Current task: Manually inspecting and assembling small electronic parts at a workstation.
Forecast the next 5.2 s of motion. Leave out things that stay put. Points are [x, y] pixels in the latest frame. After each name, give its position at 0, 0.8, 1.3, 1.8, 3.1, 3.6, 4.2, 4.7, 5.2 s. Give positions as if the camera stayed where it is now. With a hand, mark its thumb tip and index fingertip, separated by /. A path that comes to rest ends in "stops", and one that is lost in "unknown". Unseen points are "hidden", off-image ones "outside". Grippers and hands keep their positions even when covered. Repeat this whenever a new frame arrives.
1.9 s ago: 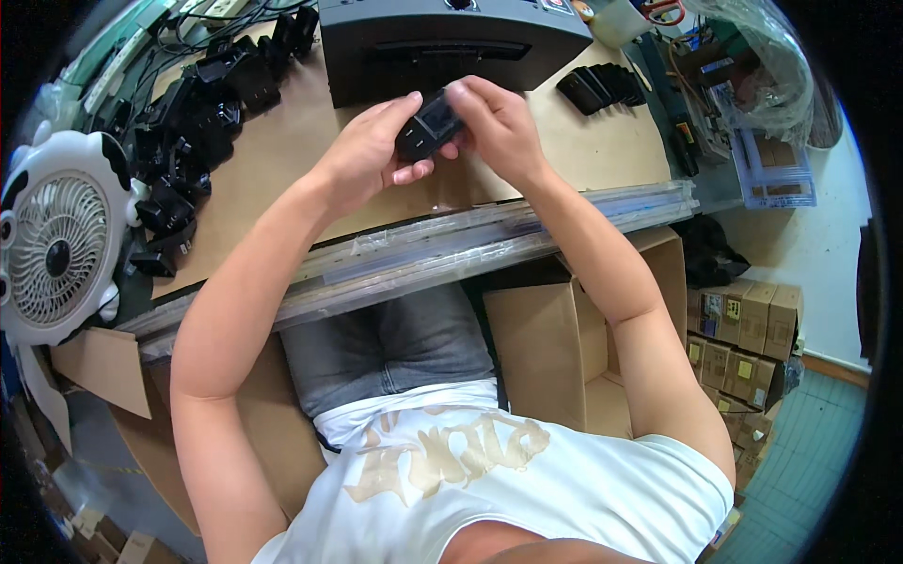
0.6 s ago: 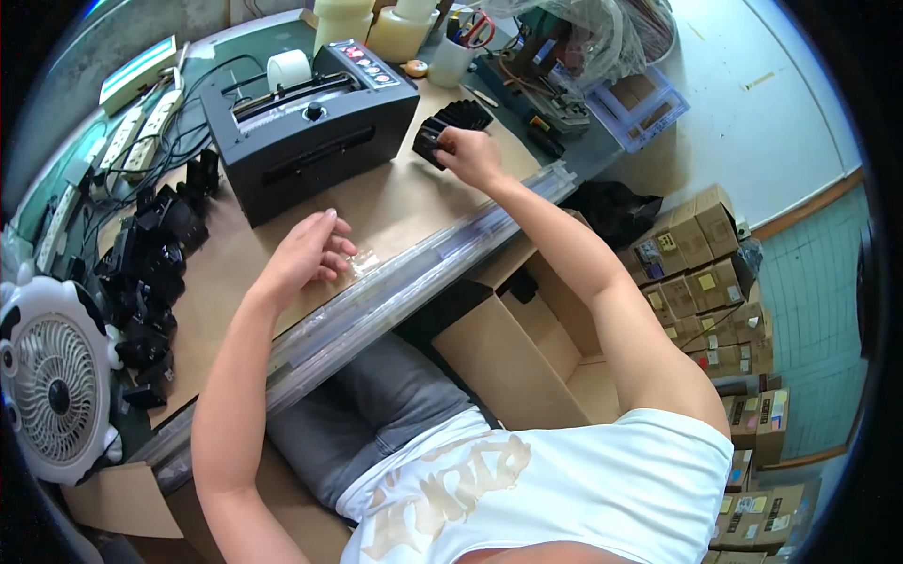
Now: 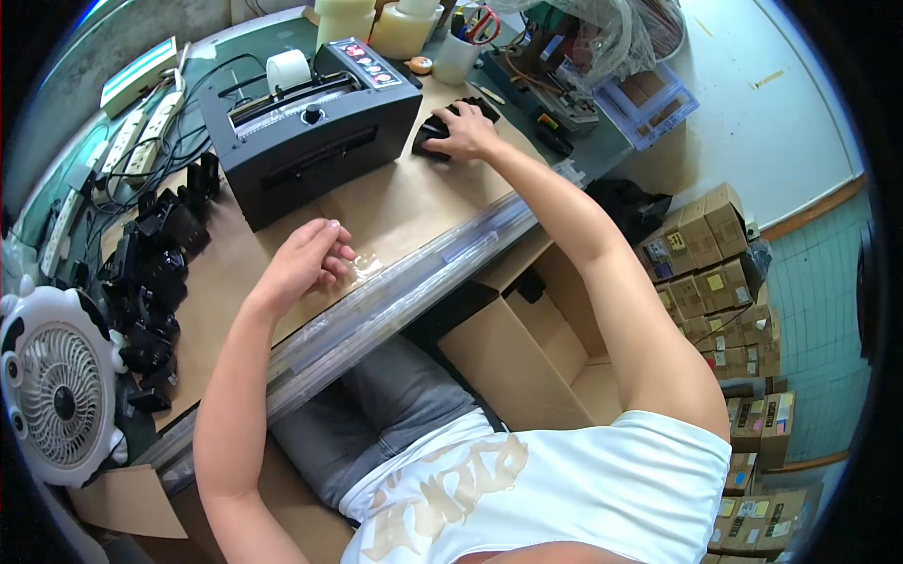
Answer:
row of black power adapters: [442, 131] [424, 140] [416, 142] [601, 210] [514, 306] [511, 304] [510, 303] [509, 304] [508, 310]
left hand: [334, 225]/[346, 242] [330, 232]/[341, 246] [329, 234]/[341, 247] [340, 245]/[347, 255] [291, 258]/[294, 269] [297, 260]/[297, 272] [300, 259]/[304, 268] stops
right hand: [426, 145]/[436, 115] [415, 145]/[433, 119] [414, 147]/[421, 119] [588, 212]/[584, 186] [506, 335]/[511, 305] [490, 325]/[518, 305] [496, 324]/[515, 296] [531, 282]/[524, 282] [522, 306]/[521, 311]

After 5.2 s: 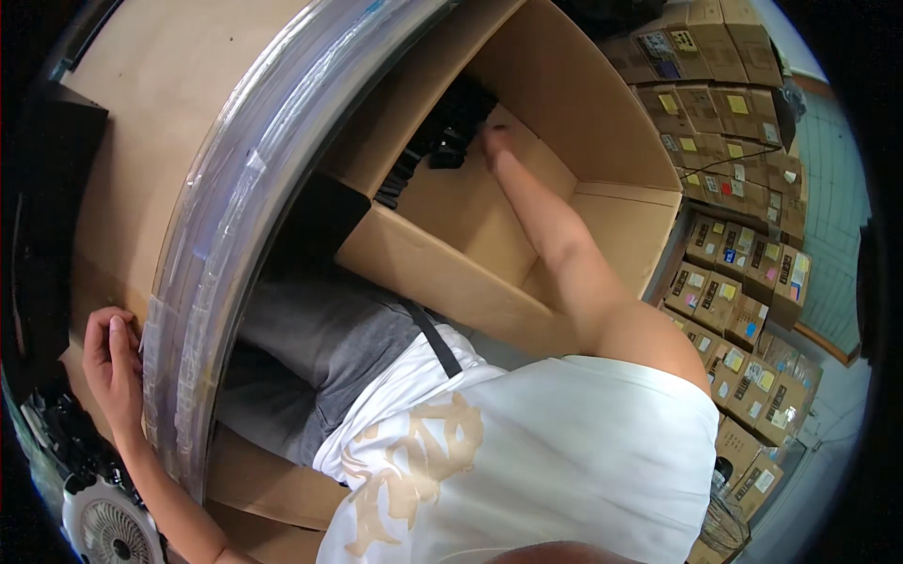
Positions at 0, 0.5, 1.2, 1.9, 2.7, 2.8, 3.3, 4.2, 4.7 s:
row of black power adapters: [461, 131] [459, 128] [464, 125] [466, 120] [464, 115] [462, 118] [472, 111] [466, 116] [460, 119]
left hand: [116, 318]/[129, 316] [116, 311]/[129, 310] [117, 309]/[131, 310] [128, 295]/[141, 297] [124, 301]/[138, 302] [125, 302]/[139, 303] [127, 301]/[139, 301] [146, 296]/[155, 290] [138, 300]/[148, 294]
right hand: [478, 124]/[481, 127] [448, 164]/[457, 144] [446, 151]/[464, 147] [442, 173]/[448, 168] [443, 148]/[449, 139] [445, 148]/[452, 137] [449, 146]/[460, 126] outside unknown

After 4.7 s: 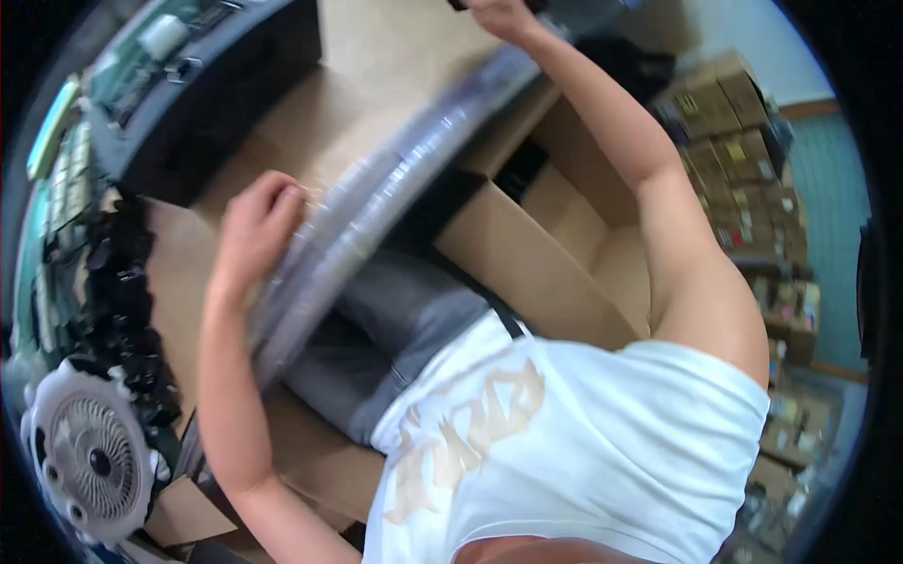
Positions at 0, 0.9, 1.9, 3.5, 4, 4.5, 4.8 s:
small bunch of black power adapters: [466, 4] [494, 223] hidden hidden hidden hidden hidden
left hand: [294, 196]/[297, 201] [251, 200]/[260, 204] [270, 206]/[276, 211] outside outside outside outside
right hand: outside [492, 236]/[488, 217] [486, 221]/[502, 188] unknown

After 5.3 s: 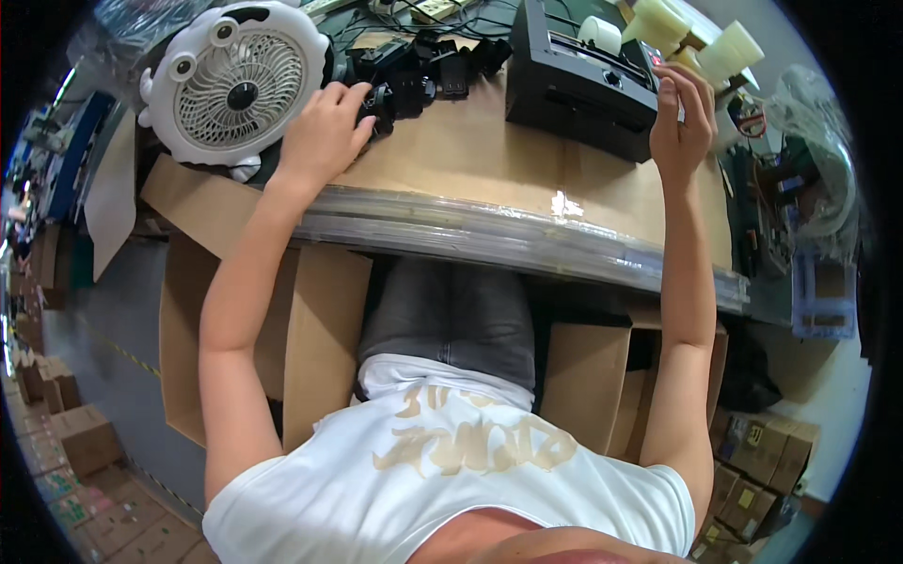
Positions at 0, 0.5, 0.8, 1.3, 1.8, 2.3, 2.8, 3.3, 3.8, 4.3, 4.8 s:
black power adapter: [370, 110] [417, 102] [546, 144] [551, 167] [554, 148] [553, 147] [553, 152] [548, 154] [554, 158] [603, 178] [697, 195]
piece of clear film: hidden hidden hidden [636, 140] [586, 137] [569, 144] [560, 147] [555, 145] [561, 152] hidden hidden
left hand: [359, 118]/[362, 94] [404, 122]/[416, 106] [532, 148]/[534, 138] [543, 174]/[544, 172] [553, 133]/[564, 153] [550, 123]/[569, 153] [551, 139]/[566, 159] [549, 153]/[560, 161] [548, 147]/[563, 159] [545, 159]/[526, 159] [415, 110]/[412, 96]
right hand: [670, 88]/[656, 74] [693, 117]/[681, 108] [680, 106]/[675, 103] [644, 144]/[633, 151] [597, 140]/[598, 145] [580, 153]/[580, 159] [570, 154]/[573, 161] [558, 156]/[571, 162] [575, 149]/[574, 140] [617, 195]/[617, 185] [700, 202]/[705, 210]

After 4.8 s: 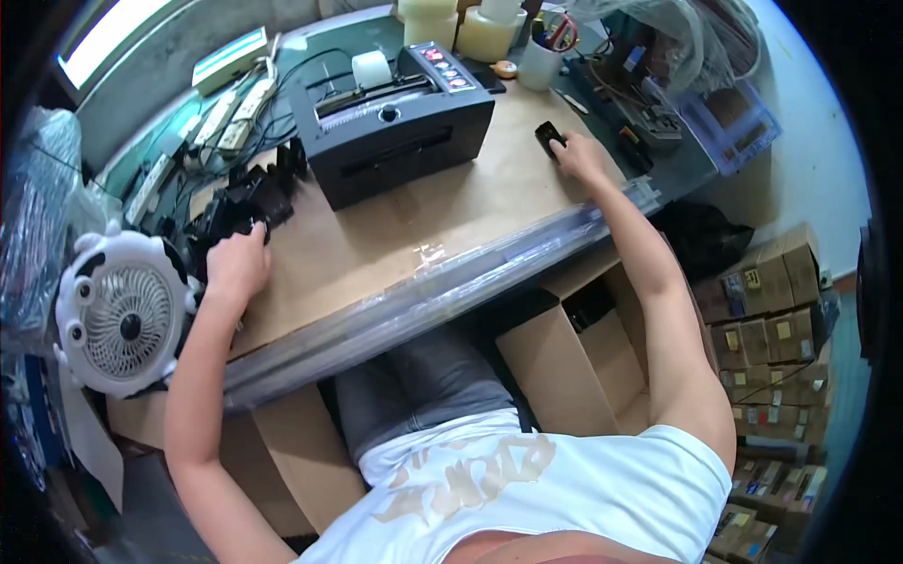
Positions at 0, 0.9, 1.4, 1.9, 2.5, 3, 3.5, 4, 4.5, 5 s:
black power adapter: [254, 230] [379, 256] [379, 239] [386, 227] [377, 226] [379, 224] [389, 222] [355, 243] [398, 268] [532, 166]
piece of clear film: hidden [449, 143] [413, 175] [388, 215] [379, 216] [379, 214] hidden hidden hidden hidden
left hand: [262, 248]/[253, 236] [371, 268]/[384, 231] [366, 253]/[359, 234] [386, 237]/[393, 238] [360, 213]/[391, 215] [371, 224]/[392, 219] [376, 224]/[395, 221] [318, 216]/[340, 216] [366, 242]/[388, 250] [230, 324]/[230, 295]
right hand: [557, 143]/[567, 146] [462, 139]/[459, 144] [425, 164]/[426, 165] [394, 205]/[397, 208] [388, 205]/[393, 209] [386, 212]/[391, 209] [381, 217]/[379, 195] [370, 228]/[374, 221] [424, 252]/[425, 255] [542, 161]/[550, 158]

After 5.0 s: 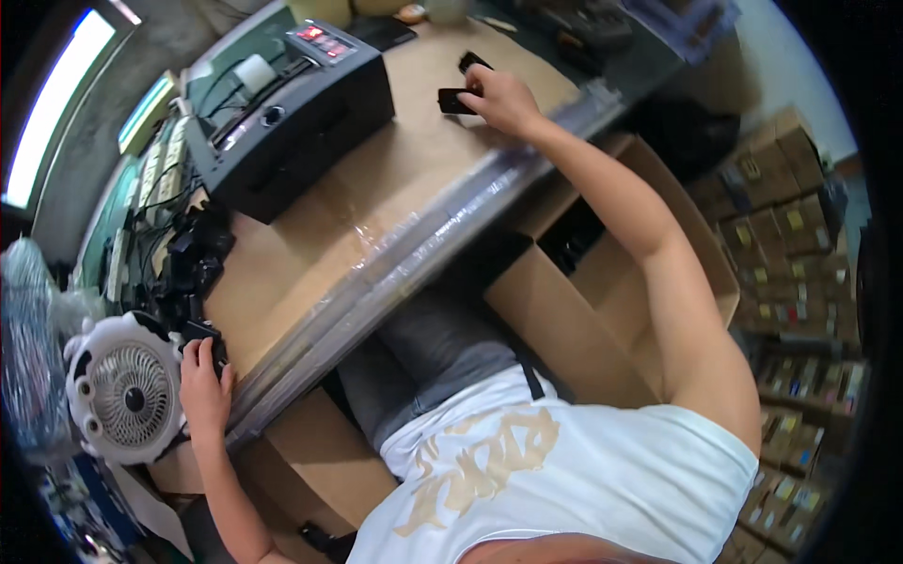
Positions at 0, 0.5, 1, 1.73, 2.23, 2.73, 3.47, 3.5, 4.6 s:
black power adapter: [457, 102] [480, 51] [476, 55] [468, 61] stops
black power adapter: [206, 343] [201, 348] [236, 297] [315, 232] [315, 236] [313, 244] [314, 244] [312, 243] [479, 64]
piece of clear film: hidden hidden hidden hidden [304, 202] [301, 237] [303, 234] [304, 234] hidden
left hand: [216, 370]/[206, 344] [216, 370]/[204, 341] [229, 308]/[216, 263] [312, 256]/[303, 235] [289, 241]/[313, 231] [287, 243]/[319, 236] [295, 239]/[320, 234] [289, 236]/[318, 233] [250, 493]/[314, 518]
right hand: [466, 93]/[475, 86] [481, 55]/[488, 47] [367, 62]/[359, 41] [364, 89]/[369, 102] [309, 192]/[314, 193] [308, 233]/[319, 232] [315, 232]/[301, 217] [316, 231]/[299, 214] [453, 49]/[464, 37]

